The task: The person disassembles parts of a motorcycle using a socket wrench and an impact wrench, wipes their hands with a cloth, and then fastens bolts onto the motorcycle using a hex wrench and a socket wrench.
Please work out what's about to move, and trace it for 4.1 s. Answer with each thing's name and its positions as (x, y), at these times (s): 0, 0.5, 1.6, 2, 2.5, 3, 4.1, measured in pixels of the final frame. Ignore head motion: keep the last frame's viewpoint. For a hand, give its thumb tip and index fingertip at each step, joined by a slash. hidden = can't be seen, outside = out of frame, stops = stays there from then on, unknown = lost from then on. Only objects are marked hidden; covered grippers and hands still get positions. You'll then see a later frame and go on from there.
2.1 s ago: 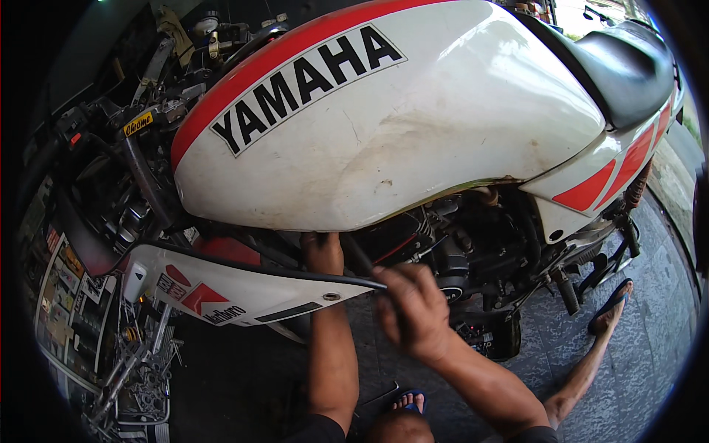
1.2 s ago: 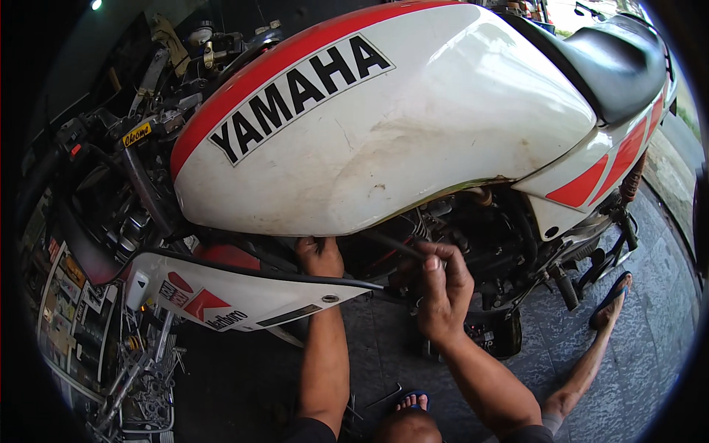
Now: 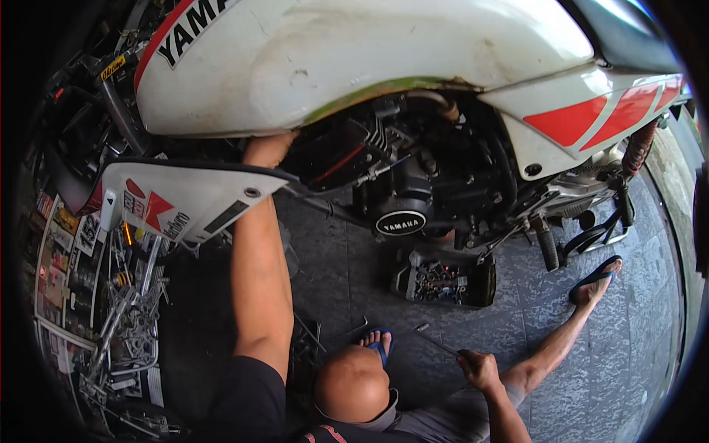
L-shaped metal socket wrench: (445, 347) (440, 340) (297, 183) (267, 185) (256, 195) (257, 197) (288, 178)
left hand: (302, 129)/(290, 109) (289, 131)/(281, 115) (267, 145)/(272, 129) (259, 150)/(267, 140) (274, 160)/(275, 151) (279, 150)/(273, 144) (293, 135)/(292, 130)
right hand: (461, 360)/(463, 354) (456, 353)/(457, 349) (319, 220)/(323, 204) (263, 226)/(260, 235) (244, 196)/(244, 206) (249, 206)/(245, 214) (274, 225)/(283, 202)

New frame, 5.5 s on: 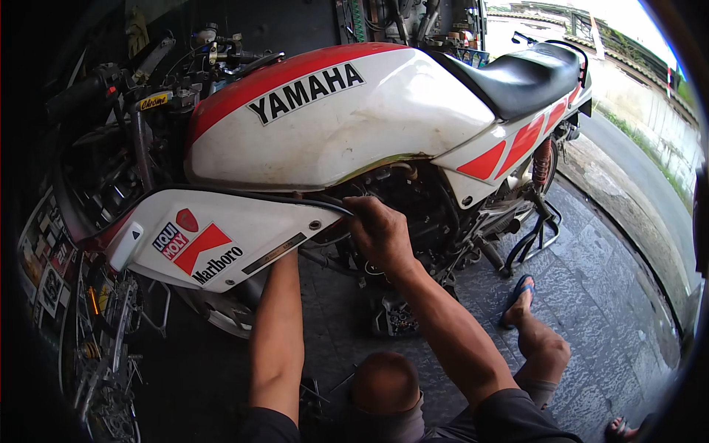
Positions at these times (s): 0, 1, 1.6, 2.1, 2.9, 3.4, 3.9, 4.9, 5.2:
L-shaped metal socket wrench: hidden hidden (297, 256) (283, 261) (276, 238) hidden hidden hidden hidden
left hand: (291, 188)/(274, 173) (286, 192)/(276, 180) (285, 196)/(279, 189) (272, 242)/(281, 242) (270, 271)/(266, 264) (277, 263)/(270, 266) (273, 254)/(264, 253) (254, 261)/(251, 256) (276, 262)/(274, 256)
right hand: (354, 216)/(351, 201) (320, 197)/(309, 197) (297, 244)/(288, 253) (280, 264)/(276, 275) (314, 212)/(303, 199) (316, 209)/(302, 194) (314, 204)/(306, 196) (318, 201)/(312, 195) (319, 200)/(313, 194)

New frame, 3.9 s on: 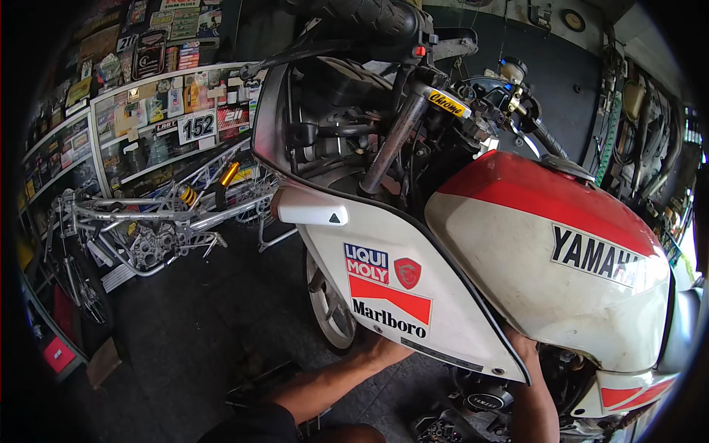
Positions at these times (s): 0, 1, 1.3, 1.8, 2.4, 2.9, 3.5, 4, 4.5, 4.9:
L-shaped metal socket wrench: hidden hidden hidden (430, 366) (479, 383) (483, 385) (492, 388) (499, 376) (507, 363) (514, 351)
left hand: (427, 326)/(422, 319) (405, 311)/(405, 301) (422, 333)/(425, 326) (448, 362)/(447, 353) (490, 389)/(494, 369) (486, 397)/(489, 361) (489, 388)/(498, 369) (499, 378)/(513, 351) (495, 376)/(518, 350) (487, 321)/(489, 302)

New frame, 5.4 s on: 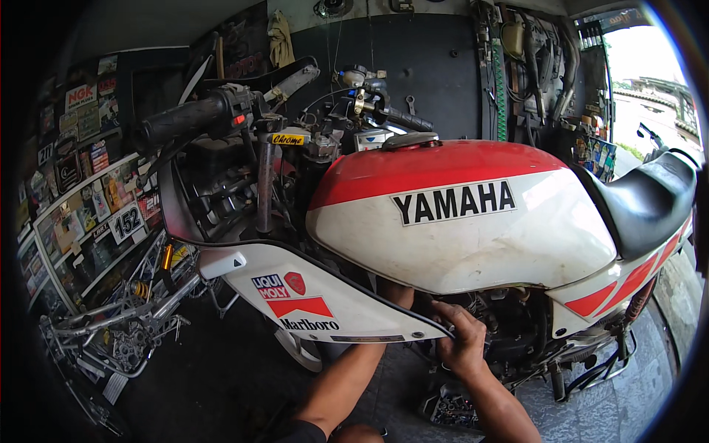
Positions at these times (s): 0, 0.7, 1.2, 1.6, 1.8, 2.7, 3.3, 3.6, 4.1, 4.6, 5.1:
L-shaped metal socket wrench: (434, 313) (438, 323) (455, 380) (452, 407) (433, 415) hidden hidden (381, 399) stops
chrome-handled ratchet wrench: hidden hidden hidden hidden hidden hidden hidden (342, 422) (412, 363) (399, 320) (392, 311)
left hand: (415, 272)/(410, 261) (414, 293)/(410, 276) (402, 272)/(401, 257) (392, 272)/(391, 258) (389, 268)/(389, 253) (383, 393)/(383, 383) outside outside (366, 358)/(359, 338) (409, 286)/(405, 274) (393, 285)/(395, 274)
right hand: (441, 324)/(437, 304) (469, 348)/(474, 347) (479, 400)/(484, 397) (463, 419)/(472, 419) (442, 424)/(450, 424) (396, 420)/(397, 418) (379, 431)/(379, 430) (347, 425)/(350, 423) (420, 388)/(412, 392) (394, 330)/(396, 311) (383, 326)/(394, 308)

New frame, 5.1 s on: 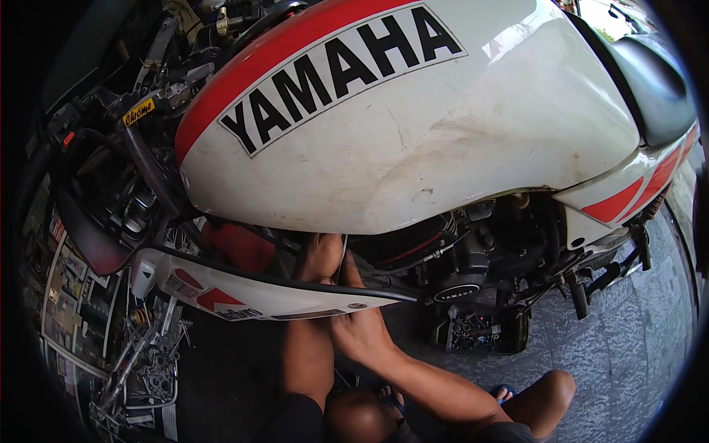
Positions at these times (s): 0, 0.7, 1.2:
chrome-handled ratchet wrench: (342, 257) (418, 275) (429, 263)
left hand: (338, 220)/(339, 205) (346, 232)/(346, 212) (339, 225)/(346, 207)
right hand: (328, 287)/(340, 255) (395, 256)/(402, 244) (407, 247)/(409, 237)

